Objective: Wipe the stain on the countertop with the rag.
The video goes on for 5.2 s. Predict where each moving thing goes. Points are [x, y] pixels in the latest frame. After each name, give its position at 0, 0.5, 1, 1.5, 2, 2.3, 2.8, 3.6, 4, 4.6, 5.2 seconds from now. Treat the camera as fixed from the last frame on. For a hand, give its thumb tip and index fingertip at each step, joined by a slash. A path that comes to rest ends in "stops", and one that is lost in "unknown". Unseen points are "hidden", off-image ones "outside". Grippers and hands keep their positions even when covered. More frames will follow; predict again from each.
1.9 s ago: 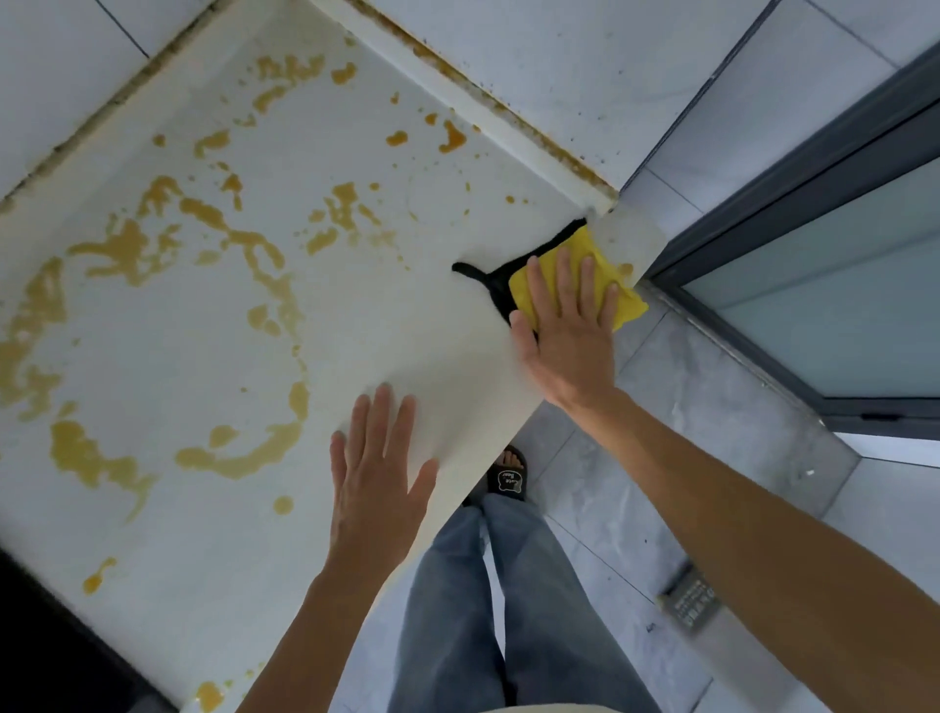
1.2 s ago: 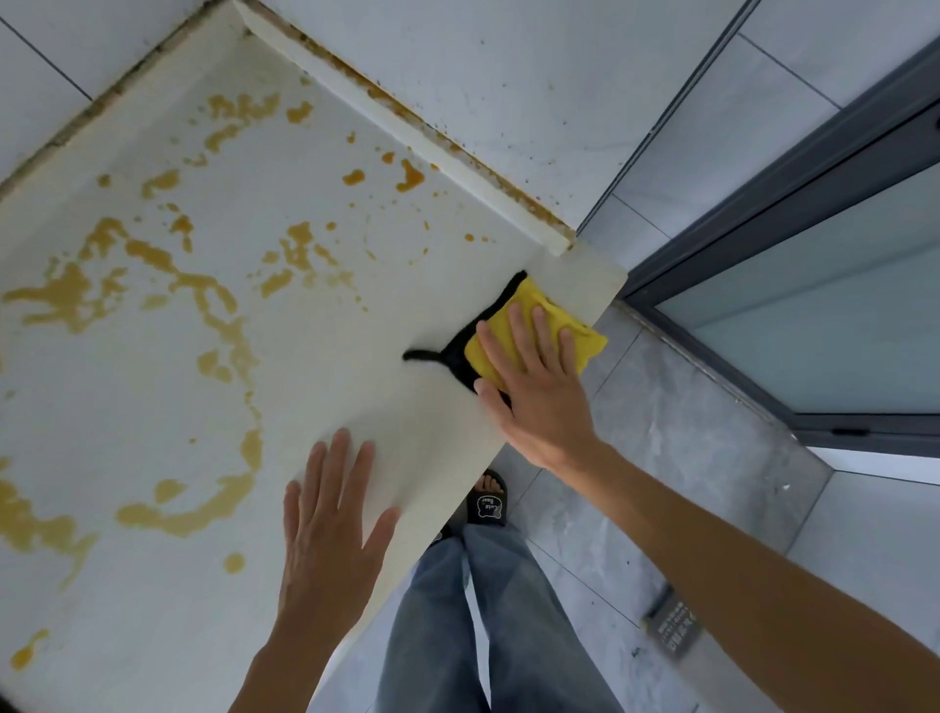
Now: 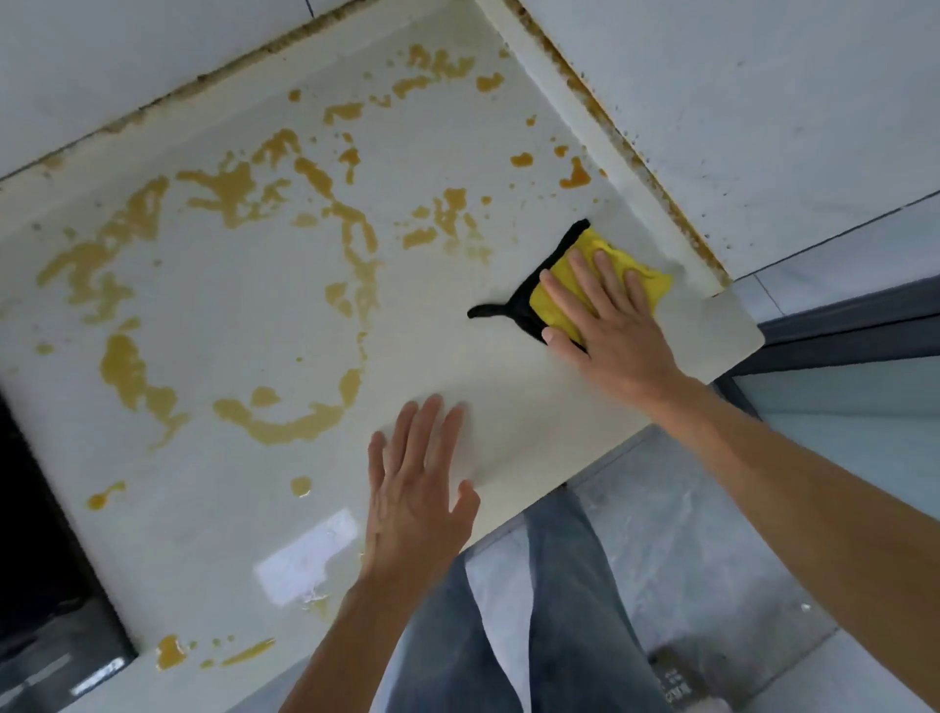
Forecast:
yellow rag with black trim: [592, 287] [556, 274] [535, 167] [530, 162] [449, 200] [463, 268] [401, 276] [353, 221] [425, 232] [439, 171] [452, 63]
left hand: [462, 480]/[451, 409] [492, 439]/[445, 398] [494, 441]/[445, 402] [494, 441]/[446, 401] [494, 441]/[448, 400] [494, 443]/[447, 401] [493, 445]/[446, 401] [496, 446]/[448, 402] [494, 444]/[446, 402] [487, 386]/[447, 354] [473, 265]/[432, 234]
right hand: [551, 330]/[551, 276] [535, 328]/[519, 275] [499, 209]/[500, 156] [488, 197]/[494, 143] [426, 248]/[407, 205] [455, 330]/[426, 287] [395, 335]/[365, 292] [334, 276]/[309, 228] [414, 288]/[389, 242] [419, 223]/[403, 173] [419, 110]/[416, 56]

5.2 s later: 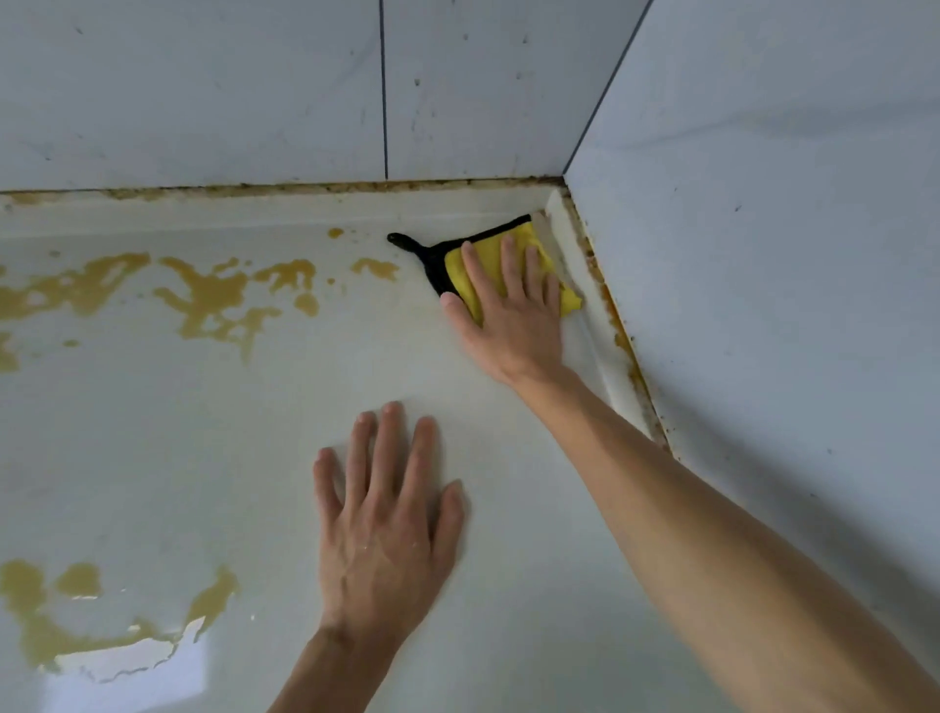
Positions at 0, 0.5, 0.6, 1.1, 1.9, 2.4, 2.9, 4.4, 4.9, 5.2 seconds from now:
yellow rag with black trim: [504, 269] [511, 250] [508, 250] [491, 262] [329, 303] [293, 288] [320, 337] [274, 309] [208, 305] [86, 335]
left hand: [442, 489]/[411, 431] [448, 488]/[416, 427] [447, 487]/[415, 427] [434, 509]/[404, 449] [437, 513]/[404, 452] [437, 513]/[401, 451] [435, 511]/[400, 453] stops
right hand: [452, 298]/[471, 248] [461, 261]/[488, 218] [458, 265]/[481, 219] [434, 270]/[463, 229] [297, 347]/[284, 293] [258, 333]/[242, 277] [310, 285]/[338, 254] [235, 337]/[214, 279] [168, 341]/[138, 284] [31, 381]/outside

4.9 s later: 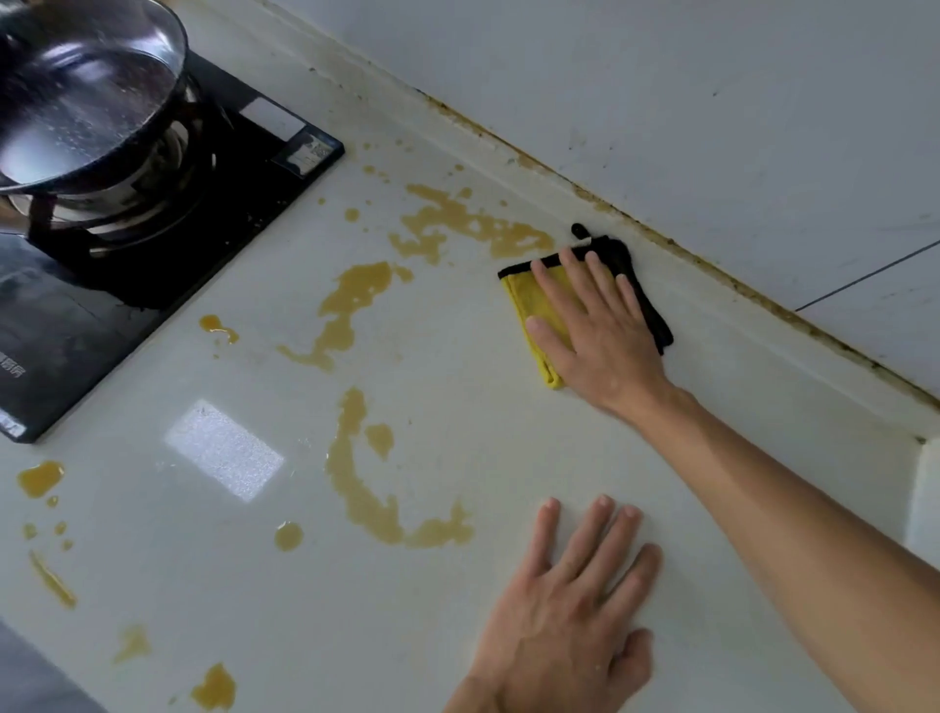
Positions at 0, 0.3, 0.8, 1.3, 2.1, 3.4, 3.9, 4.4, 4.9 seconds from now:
yellow rag with black trim: [580, 312] [493, 276] [475, 247] [471, 370] [436, 479] [282, 592] [171, 472] [317, 383] [336, 357]
left hand: [625, 633]/[631, 549] [625, 630]/[625, 551] [625, 627]/[629, 552] [622, 647]/[621, 562] outside/[454, 706] outside outside outside [267, 623]/[231, 550]
right hand: [537, 318]/[545, 262] [448, 284]/[454, 228] [427, 255]/[434, 202] [423, 394]/[420, 328] [386, 515]/[379, 436] [242, 655]/[209, 572] [105, 512]/[101, 433] [254, 403]/[268, 333] [277, 374]/[293, 308]

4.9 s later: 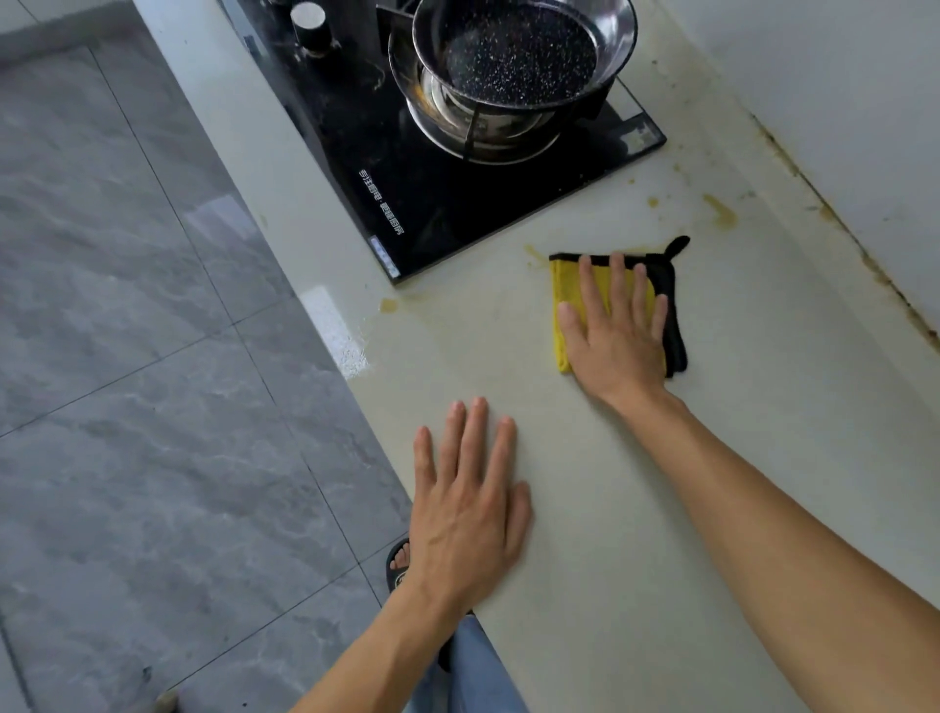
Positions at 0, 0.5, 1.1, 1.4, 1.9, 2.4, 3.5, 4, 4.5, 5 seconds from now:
yellow rag with black trim: [615, 313] [592, 376] [594, 378] [584, 376] [622, 393] [665, 389] [582, 389] [601, 370] [563, 335] [395, 333]
right hand: [568, 307]/[592, 261] [555, 394]/[546, 340] [562, 347]/[563, 357] [623, 377]/[623, 356] [710, 391]/[690, 416] [827, 339]/[818, 372] [581, 341]/[599, 370] [623, 336]/[649, 309] [527, 350]/[530, 293] [371, 372]/[341, 321]

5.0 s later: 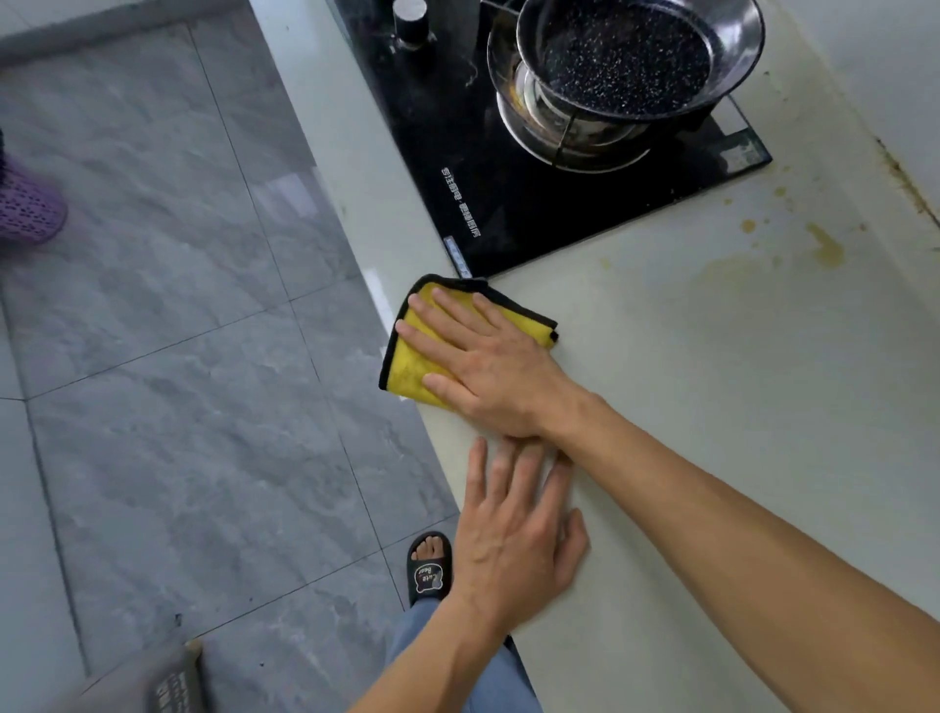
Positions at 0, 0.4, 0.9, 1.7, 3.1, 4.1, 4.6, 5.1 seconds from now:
yellow rag with black trim: [461, 338] [636, 326] [717, 354] [781, 334] [834, 279] [793, 239] [723, 255] [602, 345]
left hand: [566, 509]/[553, 457] [565, 510]/[556, 448] [564, 511]/[559, 447] [567, 506]/[555, 445] [603, 377]/[630, 328] [602, 378]/[631, 328] [607, 371]/[630, 325] [496, 423]/[524, 380]
right hand: [433, 374]/[409, 319] [594, 335]/[601, 279] [665, 361]/[687, 310] [739, 317]/[774, 278] [795, 264]/[839, 235] [748, 243]/[765, 197] [673, 255]/[707, 213] [548, 365]/[579, 310]

